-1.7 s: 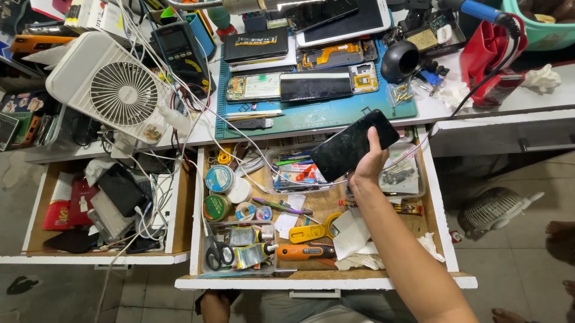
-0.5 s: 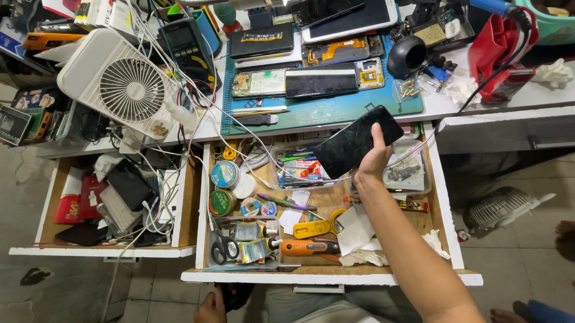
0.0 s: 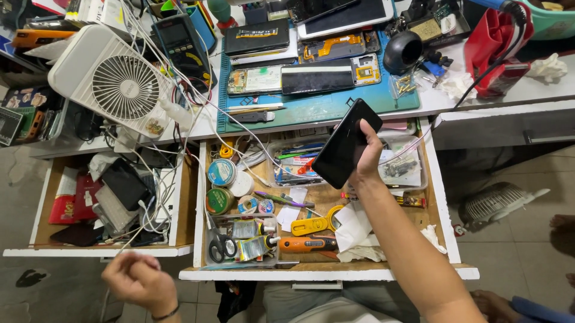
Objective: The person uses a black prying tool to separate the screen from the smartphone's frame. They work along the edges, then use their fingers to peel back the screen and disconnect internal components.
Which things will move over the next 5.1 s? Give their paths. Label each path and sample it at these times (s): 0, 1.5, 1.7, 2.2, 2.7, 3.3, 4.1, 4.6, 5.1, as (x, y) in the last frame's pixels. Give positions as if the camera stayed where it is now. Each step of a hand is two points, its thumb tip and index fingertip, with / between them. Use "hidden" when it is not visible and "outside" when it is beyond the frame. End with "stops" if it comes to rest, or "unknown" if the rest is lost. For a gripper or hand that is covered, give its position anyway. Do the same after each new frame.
black smartphone: (347, 144) (330, 155) (334, 153) (342, 146) (354, 147) (357, 146) (357, 143) stops
SIM card tray with pink card: hidden hidden hidden hidden (309, 98) (309, 112) hidden hidden (308, 103)
left hand: (134, 261)/(133, 254) (279, 121)/(295, 138) (273, 123)/(288, 140) (275, 124)/(285, 140) (300, 91)/(304, 107) (305, 108)/(307, 122) (312, 122)/(309, 108) (319, 135)/(306, 111) (355, 155)/(354, 143)
right hand: (361, 122)/(344, 123) (326, 132)/(327, 137) (331, 130)/(331, 134) (347, 125)/(341, 126) (362, 125)/(355, 125) (366, 124)/(359, 124) (366, 121)/(359, 120) (367, 119)/(360, 120) (369, 104)/(363, 117)

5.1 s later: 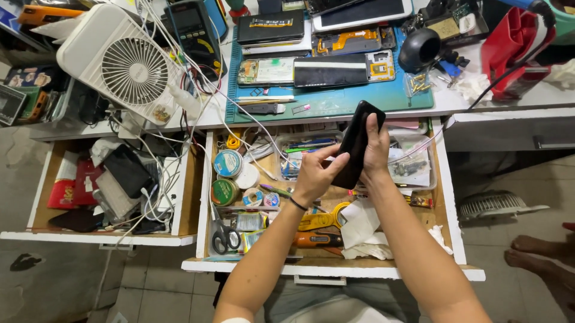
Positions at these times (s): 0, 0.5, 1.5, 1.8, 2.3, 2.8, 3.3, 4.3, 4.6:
black smartphone: (358, 144) (360, 140) (372, 133) (340, 133) (339, 144) (347, 143) (350, 137) (364, 134) (353, 140)
black prying tool: (262, 109) (262, 109) (262, 109) (262, 109) (262, 109) (279, 106) (278, 89) (332, 127) (313, 129)
left hand: (352, 159)/(351, 146) (359, 166)/(363, 154) (360, 162)/(361, 145) (318, 136)/(319, 121) (291, 122)/(291, 115) (271, 109)/(270, 107) (273, 93)/(280, 89) (341, 146)/(338, 118) (338, 129)/(337, 126)
right hand: (369, 109)/(362, 121) (360, 136)/(339, 133) (385, 130)/(366, 133) (336, 116)/(338, 121) (345, 114)/(345, 128) (352, 115)/(348, 130) (356, 110)/(352, 125) (372, 106)/(356, 129) (359, 114)/(349, 128)

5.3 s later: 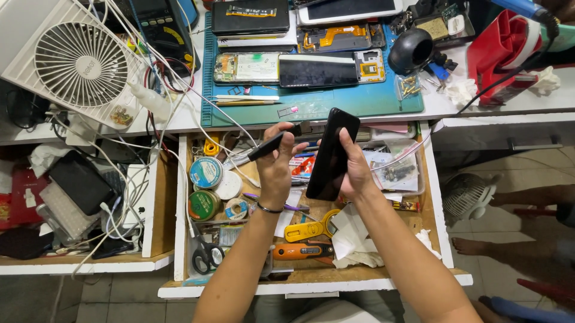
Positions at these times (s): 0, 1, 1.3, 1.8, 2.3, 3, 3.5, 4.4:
black smartphone: (332, 154) (322, 168) (321, 170) (321, 168) (325, 164) (332, 162) (333, 161) (328, 165)
black prying tool: (273, 144) (277, 148) (280, 149) (278, 149) (289, 164) (290, 154) (295, 159) (286, 159)
left hand: (288, 132)/(291, 123) (294, 139)/(291, 133) (295, 139)/(289, 133) (295, 140)/(288, 133) (304, 143)/(299, 140) (304, 142)/(300, 135) (316, 146)/(312, 137) (302, 143)/(300, 135)
right hand: (341, 131)/(326, 138) (328, 141)/(307, 147) (328, 137)/(308, 143) (330, 138)/(310, 145) (327, 135)/(321, 136) (336, 132)/(318, 148) (343, 127)/(330, 145) (326, 131)/(327, 140)

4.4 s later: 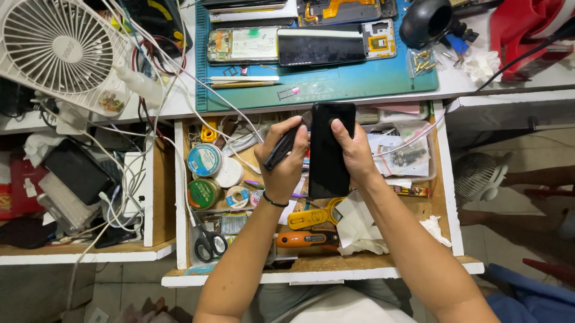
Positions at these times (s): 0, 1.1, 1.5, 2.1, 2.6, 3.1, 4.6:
black smartphone: (331, 151) (335, 149) (340, 142) (340, 142) (338, 144) (344, 141) (350, 133)
black prying tool: (285, 146) (283, 142) (299, 153) (303, 151) (297, 147) (285, 139) (305, 155)
left hand: (303, 127)/(300, 119) (303, 127)/(302, 120) (317, 135)/(317, 130) (317, 134)/(317, 127) (313, 136)/(312, 134) (313, 132)/(311, 125) (321, 135)/(323, 126)
right hand: (329, 114)/(329, 124) (332, 117)/(335, 120) (337, 115)/(339, 117) (340, 113)/(342, 114) (333, 122)/(339, 126) (347, 112)/(342, 116) (358, 111)/(356, 101)

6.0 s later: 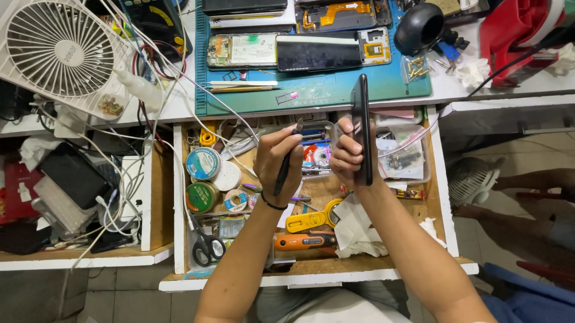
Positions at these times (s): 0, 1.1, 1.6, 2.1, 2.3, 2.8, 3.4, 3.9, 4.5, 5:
black smartphone: (362, 130) (312, 137) (308, 135) (316, 130) (318, 131) (357, 109) (324, 138) (350, 109) (313, 139) (292, 152)
black prying tool: (286, 164) (289, 145) (285, 144) (291, 144) (295, 146) (302, 151) (313, 170) stops
left hand: (299, 146)/(300, 137) (303, 131)/(306, 128) (297, 131)/(298, 128) (305, 131)/(307, 127) (309, 134)/(313, 126) (304, 137)/(303, 126) (259, 112)/(284, 106) (324, 141)/(309, 128) (467, 183)/(491, 171) (528, 63)/(519, 66)
right hand: (374, 127)/(352, 129) (316, 153)/(319, 111) (313, 153)/(313, 118) (328, 139)/(328, 104) (327, 142)/(332, 102) (367, 111)/(383, 86) (334, 128)/(336, 104) (393, 126)/(350, 98) (305, 131)/(306, 136) (279, 148)/(286, 154)

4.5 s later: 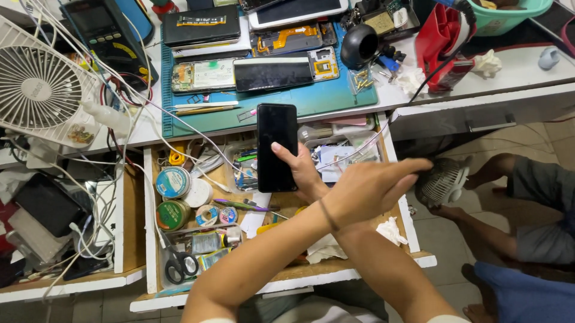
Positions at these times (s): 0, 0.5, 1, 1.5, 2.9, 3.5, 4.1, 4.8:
black smartphone: (277, 148) (257, 161) (254, 162) (257, 161) (261, 158) (308, 130) (303, 137) (305, 140)
left hand: (410, 175)/(428, 162) (459, 68)/(455, 71) (463, 67)/(458, 65) (461, 82)/(458, 80) (453, 101)/(453, 64) (242, 133)/(222, 109) (263, 142)/(243, 114) (266, 143)/(243, 114)
right hand: (268, 142)/(271, 146) (243, 158)/(252, 163) (239, 159)/(249, 165) (241, 157)/(253, 165) (249, 156)/(256, 161) (309, 124)/(291, 124) (302, 133)/(290, 135) (305, 137)/(293, 141)

